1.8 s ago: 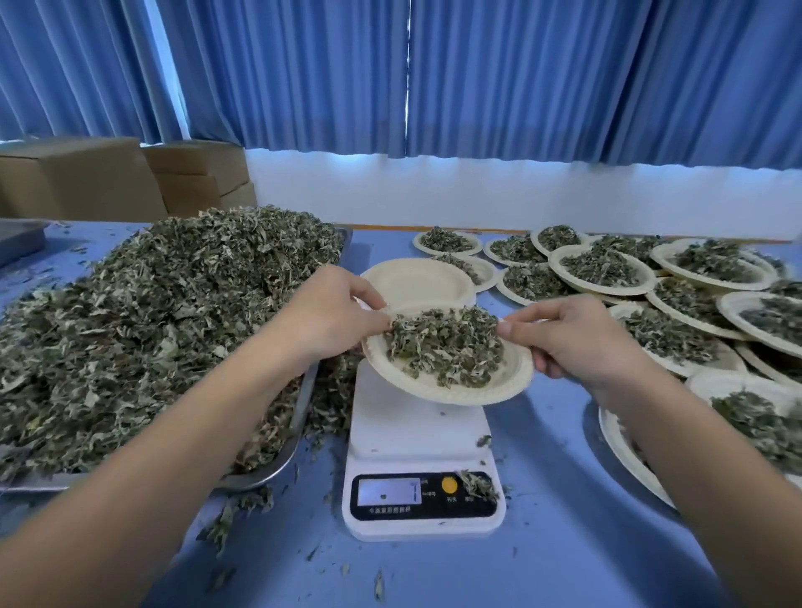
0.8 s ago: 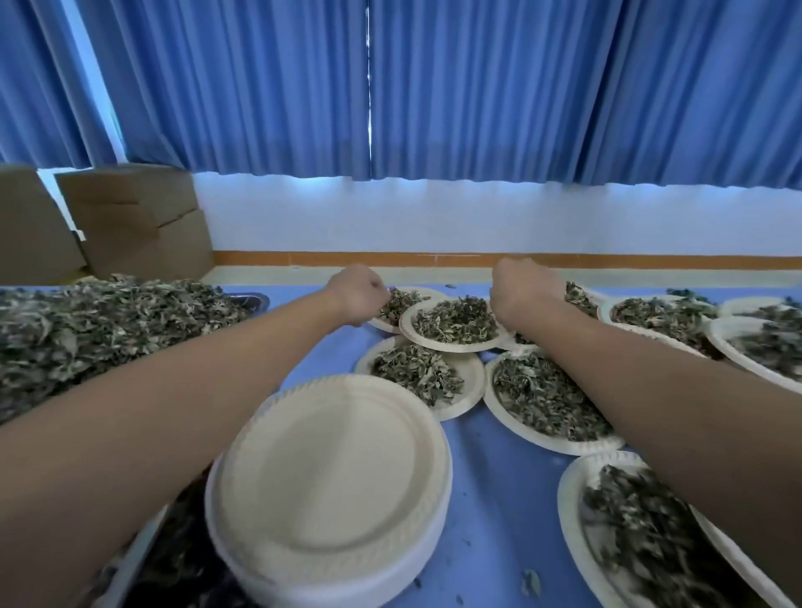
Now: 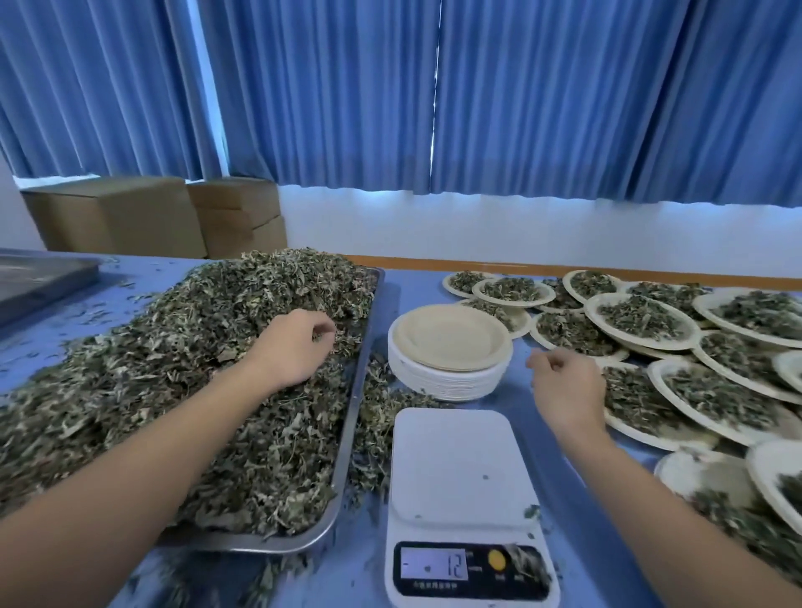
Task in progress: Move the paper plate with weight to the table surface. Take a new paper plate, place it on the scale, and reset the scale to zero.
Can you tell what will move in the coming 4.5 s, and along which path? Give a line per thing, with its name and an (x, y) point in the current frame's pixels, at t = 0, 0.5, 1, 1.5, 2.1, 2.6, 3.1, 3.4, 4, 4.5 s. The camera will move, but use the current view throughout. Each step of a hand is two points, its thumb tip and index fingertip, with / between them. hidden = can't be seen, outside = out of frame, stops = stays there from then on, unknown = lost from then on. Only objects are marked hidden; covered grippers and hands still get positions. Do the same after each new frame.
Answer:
beige paper plate: (451, 336) (449, 335) (449, 335) (449, 333) (463, 363) (462, 444) stops
handful of dried herbs: hidden hidden hidden hidden hidden hidden hidden (324, 384) (318, 348) (445, 378)
left hand: (329, 330)/(337, 331) (440, 364)/(447, 361) (443, 355)/(444, 361) (442, 344)/(442, 350) (390, 317)/(395, 312) (341, 402)/(340, 397) (314, 430)/(342, 383) (305, 396)/(328, 366) (307, 365)/(323, 330) (466, 384)/(463, 349)
right hand: (538, 352)/(530, 371) (445, 364)/(440, 367) (448, 352)/(450, 359) (458, 342)/(459, 348) (518, 407)/(494, 395) (604, 447)/(521, 411) (583, 428)/(548, 413) stops

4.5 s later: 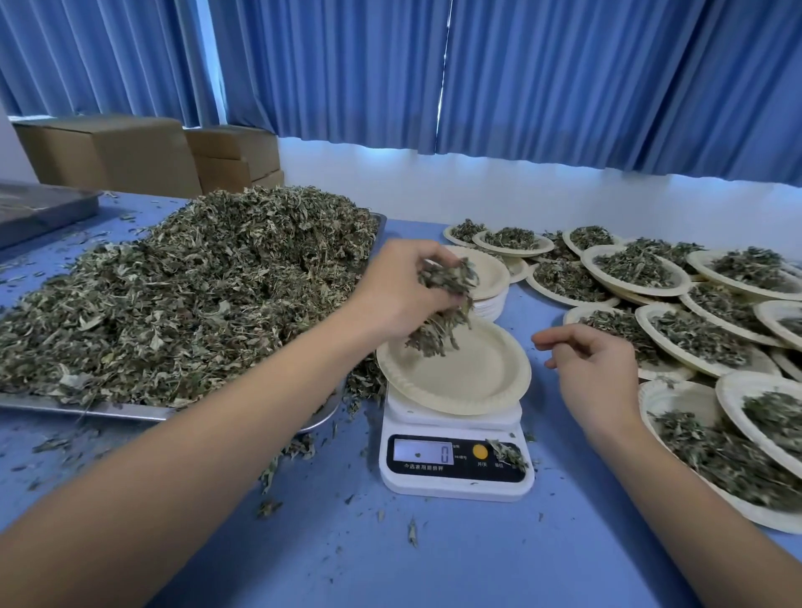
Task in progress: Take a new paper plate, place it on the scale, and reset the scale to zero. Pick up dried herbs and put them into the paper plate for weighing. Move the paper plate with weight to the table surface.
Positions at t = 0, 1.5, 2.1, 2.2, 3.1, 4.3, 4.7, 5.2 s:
beige paper plate: (454, 364) (454, 364) (485, 345) (514, 324) (564, 218) (562, 235) stops
beige paper plate: (476, 270) (476, 270) (476, 270) (476, 270) (476, 270) (476, 270) (441, 270) (446, 269)
handful of dried herbs: (442, 301) (446, 348) (477, 332) (506, 313) (559, 216) (563, 232) stops
left hand: (462, 303)/(462, 270) (360, 286)/(376, 279) (432, 304)/(435, 305) (460, 283)/(464, 283) (522, 215)/(514, 215) (417, 254)/(414, 241) (356, 279)/(356, 274) (439, 289)/(442, 287)
right hand: (564, 350)/(536, 340) (519, 339)/(519, 348) (546, 334)/(547, 331) (577, 315)/(577, 314) (600, 214)/(605, 212) (461, 255)/(460, 258) (446, 299)/(449, 301) (451, 295)/(445, 295)

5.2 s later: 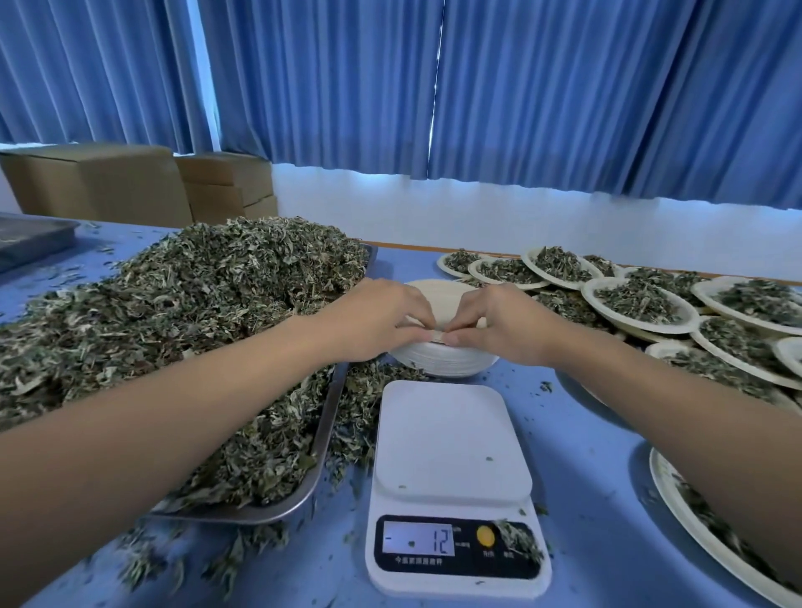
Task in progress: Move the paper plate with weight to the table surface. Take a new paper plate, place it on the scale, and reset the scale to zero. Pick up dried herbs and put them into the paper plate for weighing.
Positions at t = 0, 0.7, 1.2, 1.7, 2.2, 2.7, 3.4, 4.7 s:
beige paper plate: (441, 308) (442, 304) (441, 296) (462, 294) (461, 428) stops
handful of dried herbs: hidden hidden hidden hidden hidden hidden (309, 369) (452, 421)
left hand: (434, 332)/(437, 328) (425, 318)/(421, 318) (425, 305)/(432, 298) (413, 323)/(425, 315) (335, 303)/(341, 318) (329, 372)/(342, 349) (314, 389)/(305, 378) (415, 402)/(448, 355)
right hand: (447, 338)/(441, 338) (449, 322)/(446, 331) (445, 303)/(460, 318) (539, 284)/(543, 281) (520, 380)/(522, 416) (559, 371)/(539, 393) (554, 382)/(534, 387) (551, 385)/(534, 391)

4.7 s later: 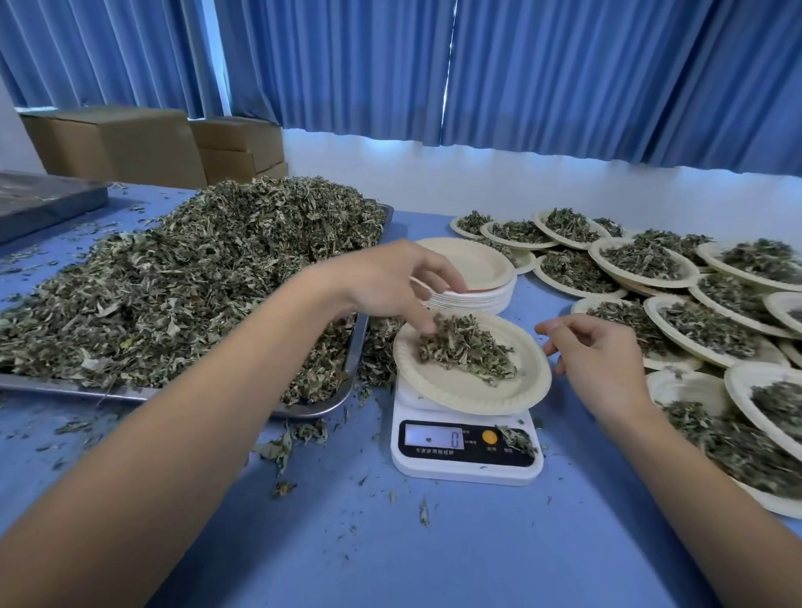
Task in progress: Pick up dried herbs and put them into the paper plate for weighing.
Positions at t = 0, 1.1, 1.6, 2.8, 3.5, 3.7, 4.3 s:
beige paper plate: (472, 361) (472, 361) (472, 361) (472, 361) (479, 357) (490, 348) (642, 222)
handful of dried herbs: (466, 346) (466, 346) (466, 346) (466, 346) (471, 344) (486, 332) (641, 213)
pinch of dried herbs: hidden (341, 277) (441, 293) hidden hidden hidden hidden
left hand: (432, 331)/(461, 294) (332, 280)/(348, 275) (455, 289)/(463, 275) (336, 327)/(343, 310) (433, 327)/(429, 319) (442, 328)/(442, 313) (594, 208)/(583, 213)
right hand: (552, 324)/(536, 329) (551, 327)/(534, 332) (549, 327)/(533, 332) (547, 327)/(530, 334) (536, 335)/(533, 341) (549, 326)/(546, 332) (695, 217)/(693, 223)

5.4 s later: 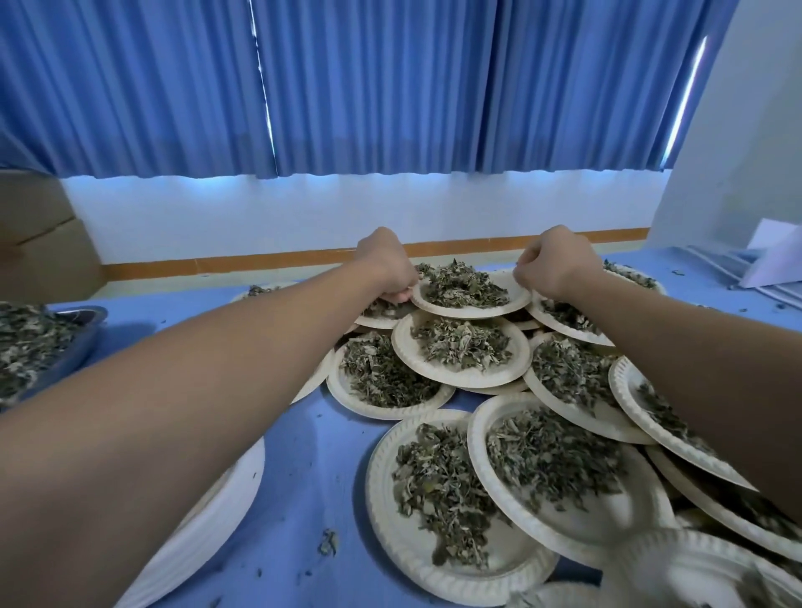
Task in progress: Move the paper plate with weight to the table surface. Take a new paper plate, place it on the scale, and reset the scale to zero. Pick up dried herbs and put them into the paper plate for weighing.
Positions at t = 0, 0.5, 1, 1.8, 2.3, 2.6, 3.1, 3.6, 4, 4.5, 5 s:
beige paper plate: (114, 485) (114, 485) (67, 482) (74, 461) outside outside outside stops
left hand: (408, 282)/(404, 280) (195, 368)/(200, 379) outside/(12, 576) outside/(22, 510) outside outside outside outside outside outside outside
right hand: (528, 273)/(520, 278) (195, 411)/(197, 417) (18, 600)/(74, 573) (155, 495)/(112, 514) (0, 592)/outside outside outside outside outside outside outside

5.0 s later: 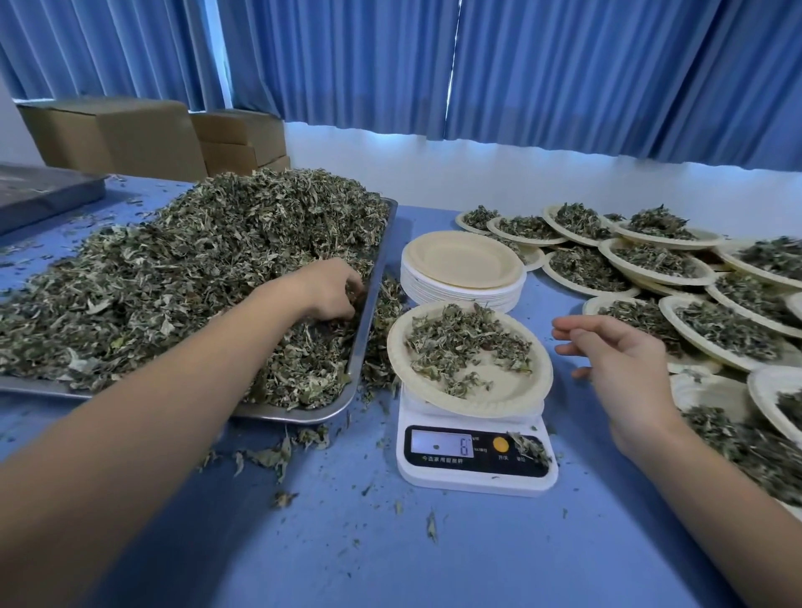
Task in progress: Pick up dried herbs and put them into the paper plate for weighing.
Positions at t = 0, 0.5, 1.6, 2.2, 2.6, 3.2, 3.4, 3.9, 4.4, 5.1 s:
beige paper plate: (469, 357) (469, 357) (469, 357) (469, 357) (469, 357) (469, 357) (469, 357) (469, 357) (469, 357) (544, 337)
handful of dried herbs: (466, 345) (466, 345) (466, 345) (466, 345) (466, 345) (466, 345) (466, 345) (466, 345) (466, 345) (554, 322)
pinch of dried herbs: hidden hidden hidden hidden hidden (480, 287) (479, 291) (362, 247) hidden hidden
left hand: (347, 311)/(361, 290) (353, 282)/(359, 276) (351, 290)/(361, 267) (369, 261)/(382, 264) (528, 357)/(539, 323) (485, 301)/(478, 287) (474, 301)/(470, 293) (362, 252)/(362, 251) (392, 285)/(388, 289) (479, 298)/(477, 299)
right hand: (577, 334)/(558, 323) (568, 337)/(549, 329) (569, 337)/(551, 330) (567, 324)/(553, 321) (570, 324)/(553, 322) (568, 327)/(553, 325) (567, 327)/(552, 327) (567, 325)/(552, 325) (560, 327)/(547, 331) (585, 319)/(593, 307)

